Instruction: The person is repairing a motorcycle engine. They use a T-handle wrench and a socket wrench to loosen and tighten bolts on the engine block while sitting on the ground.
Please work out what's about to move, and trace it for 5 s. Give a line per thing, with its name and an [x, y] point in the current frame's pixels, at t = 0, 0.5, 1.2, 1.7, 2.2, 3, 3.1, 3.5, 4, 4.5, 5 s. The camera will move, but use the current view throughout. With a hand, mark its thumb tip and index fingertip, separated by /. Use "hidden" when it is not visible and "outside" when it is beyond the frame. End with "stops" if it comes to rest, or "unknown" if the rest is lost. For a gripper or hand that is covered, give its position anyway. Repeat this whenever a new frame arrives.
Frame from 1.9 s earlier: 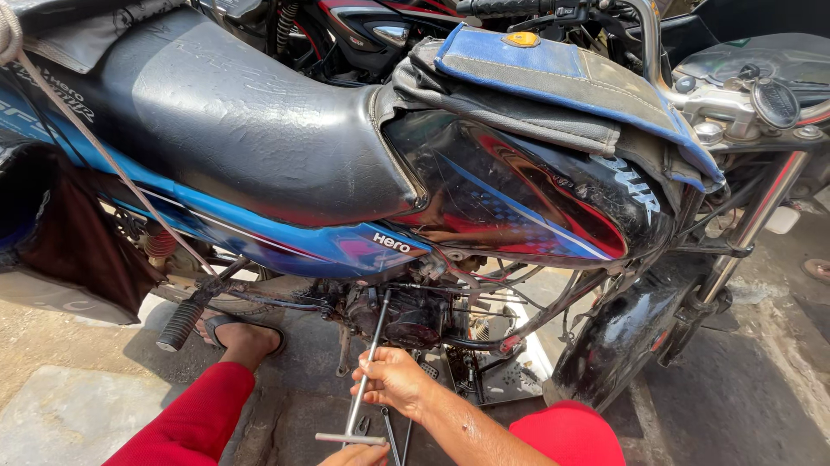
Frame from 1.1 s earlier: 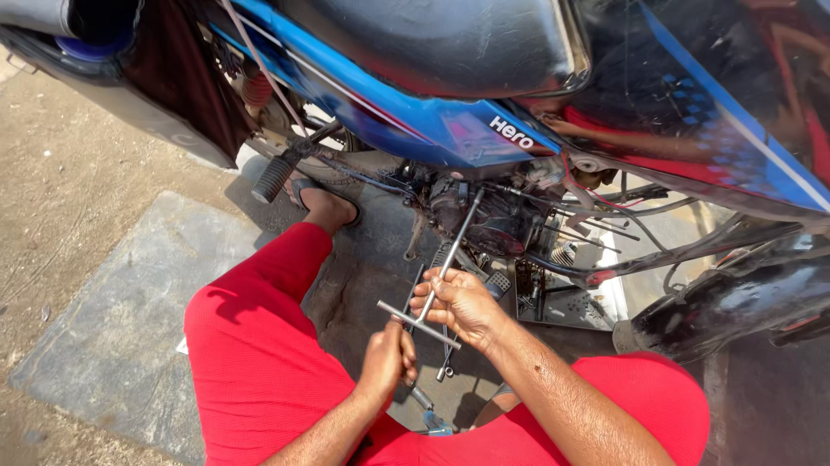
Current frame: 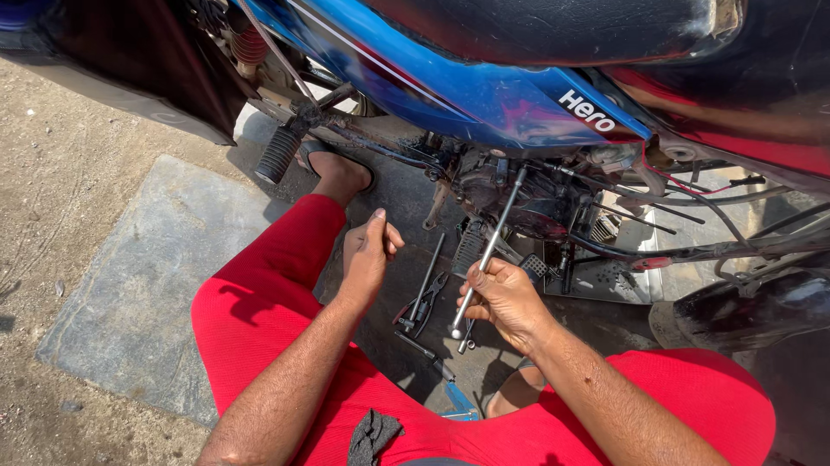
large steel T-handle wrench: [488, 255] [491, 256] [485, 254] [484, 254] [489, 260] [439, 237] [439, 236] [444, 228] stops
left hand: [379, 213]/[396, 247] [379, 215]/[397, 250] [375, 215]/[393, 248] [373, 214]/[393, 247] [372, 214]/[392, 247] [410, 294]/[407, 285] [408, 280]/[402, 269] [480, 315]/[476, 303] [480, 287]/[474, 277] [447, 260]/[439, 255] [437, 250]/[429, 243]
right hand: [468, 265]/[464, 271] [476, 258]/[457, 273] [464, 279]/[459, 279] [466, 279]/[464, 284] [465, 268]/[452, 277] [429, 258]/[422, 256] [425, 255]/[418, 251] [425, 253]/[417, 245] [418, 297]/[393, 292] [412, 321]/[401, 311] [419, 321]/[409, 324]

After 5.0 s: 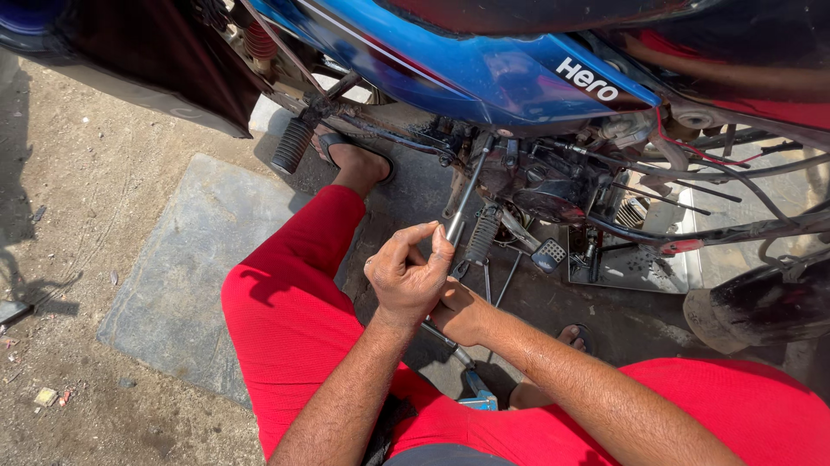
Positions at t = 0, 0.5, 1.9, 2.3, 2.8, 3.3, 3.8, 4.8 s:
large steel T-handle wrench: [459, 214] [452, 214] [454, 213] [460, 215] [462, 224] [466, 226] [472, 225] [427, 183]
left hand: [443, 232]/[435, 225] [427, 225]/[417, 220] [363, 233]/[380, 232] [330, 187]/[349, 189] [338, 202]/[356, 205] [334, 203]/[353, 204] [328, 203]/[347, 203] [435, 214]/[445, 219]
right hand: [434, 306]/[424, 309] [425, 297]/[418, 303] [437, 225]/[435, 229] [442, 234]/[440, 234] [442, 241]/[441, 243] [445, 242]/[445, 244] [439, 239]/[436, 246] [448, 234]/[452, 246]

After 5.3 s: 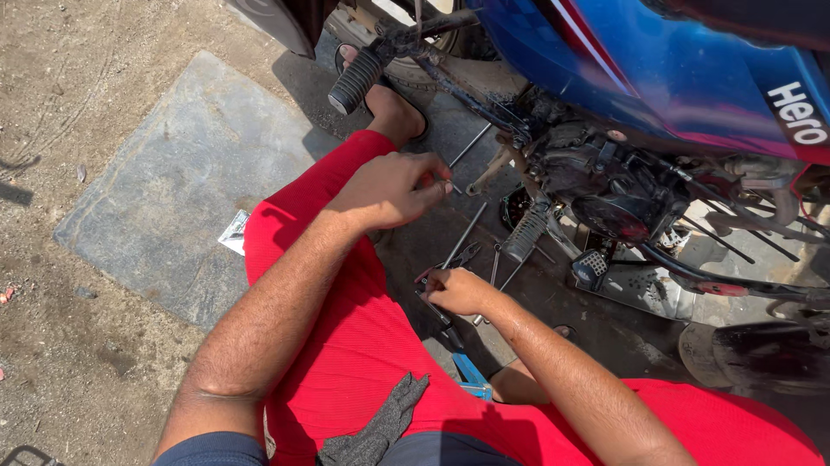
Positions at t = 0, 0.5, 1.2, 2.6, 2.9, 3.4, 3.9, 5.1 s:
large steel T-handle wrench: [467, 149] [467, 149] hidden [484, 200] [462, 211] [466, 198] [473, 200] [480, 212]
left hand: [446, 189]/[443, 179] [450, 159]/[446, 156] [455, 163]/[448, 159] [508, 228]/[498, 231] [436, 190]/[436, 206] [493, 278]/[497, 282] [419, 238]/[474, 250] [429, 166]/[431, 169]
right hand: [423, 297]/[430, 291] [404, 180]/[411, 164] [390, 197]/[395, 190] [439, 278]/[429, 272] [439, 264]/[440, 278] [465, 206]/[456, 218] [484, 202]/[469, 202] [473, 225]/[469, 226]

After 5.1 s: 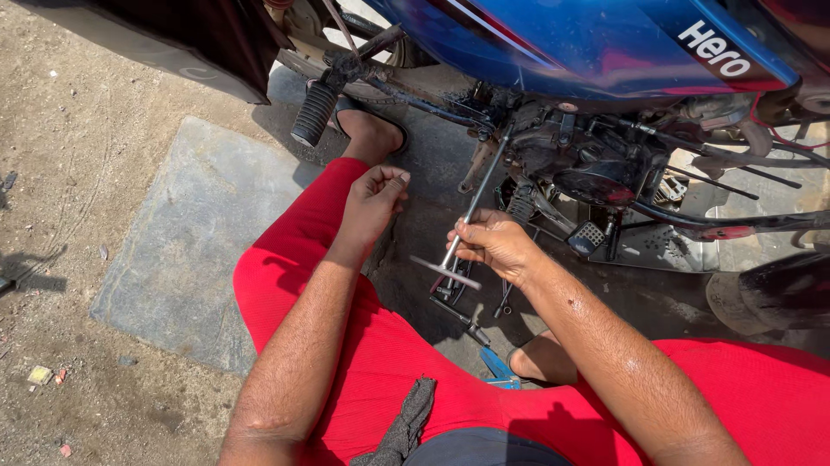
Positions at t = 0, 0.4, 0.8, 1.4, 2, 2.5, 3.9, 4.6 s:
large steel T-handle wrench: [472, 207] [473, 207] [464, 208] [468, 212] [457, 230] [601, 282] [586, 257] [578, 256]
left hand: [404, 176]/[408, 178] [409, 175]/[412, 179] [404, 183]/[404, 185] [397, 185]/[399, 188] [412, 194]/[411, 195] [596, 265]/[585, 258] [584, 339]/[576, 275] [572, 323]/[572, 274]
right hand: [461, 223]/[459, 224] [459, 226]/[456, 226] [449, 231]/[443, 227] [451, 211]/[436, 229] [447, 253]/[439, 265] [593, 307]/[574, 318] [547, 301]/[531, 308] [526, 298]/[521, 302]

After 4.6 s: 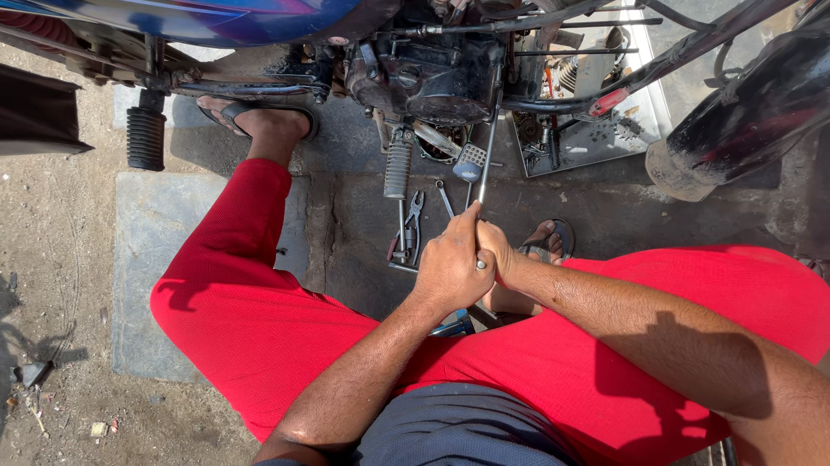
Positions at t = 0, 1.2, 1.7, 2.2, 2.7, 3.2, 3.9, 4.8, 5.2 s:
large steel T-handle wrench: [485, 179] [494, 179] [488, 179] [493, 174] [492, 173] [490, 175] [486, 193] [483, 195] [492, 191]
left hand: [480, 251]/[469, 202] [452, 240]/[455, 227] [443, 236]/[450, 236] [435, 218]/[441, 214] [457, 211]/[466, 210] [478, 203]/[479, 200] [460, 198]/[463, 193] [484, 183]/[481, 163] [478, 185]/[477, 166]
right hand: [461, 236]/[459, 242] [472, 221]/[485, 242] [471, 223]/[475, 226] [479, 212]/[482, 215] [475, 202]/[476, 213] [477, 202]/[476, 205] [477, 212]/[469, 207] [474, 225]/[464, 219] [479, 224]/[477, 224]

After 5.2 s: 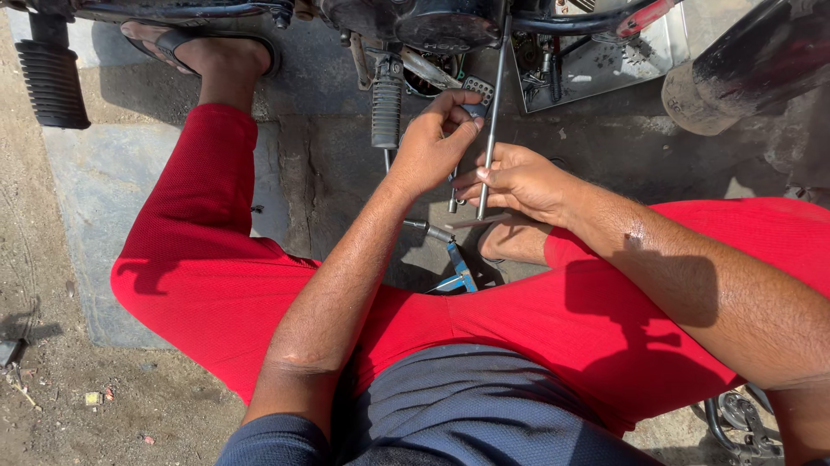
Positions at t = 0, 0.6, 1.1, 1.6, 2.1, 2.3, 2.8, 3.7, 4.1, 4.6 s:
large steel T-handle wrench: [494, 129] [477, 168] [404, 218] stops
thin T-handle socket wrench: [454, 184] [454, 184] [454, 184] [454, 184] [454, 184] [454, 184] [454, 184] [399, 200] [389, 194] [382, 193]
round engine cover with stator coils: [432, 73] [432, 73] [432, 73] [403, 74] [538, 154] [618, 167] [637, 200] [553, 189] stops
left hand: [478, 123]/[476, 100] [434, 101]/[433, 85] [259, 191]/[260, 178] [312, 162]/[314, 150] [308, 182]/[311, 173] [336, 189]/[339, 180] [360, 191]/[362, 182] [333, 152]/[340, 146] [290, 152]/[296, 144] [288, 153]/[291, 145]
right hand: [480, 169]/[476, 168] [464, 188]/[458, 200] [406, 163]/[415, 167] [430, 70]/[424, 77] [586, 142]/[590, 159] [648, 176]/[646, 194] [630, 150]/[637, 145] [455, 222]/[457, 214] [440, 221]/[444, 215] [440, 216]/[433, 200]

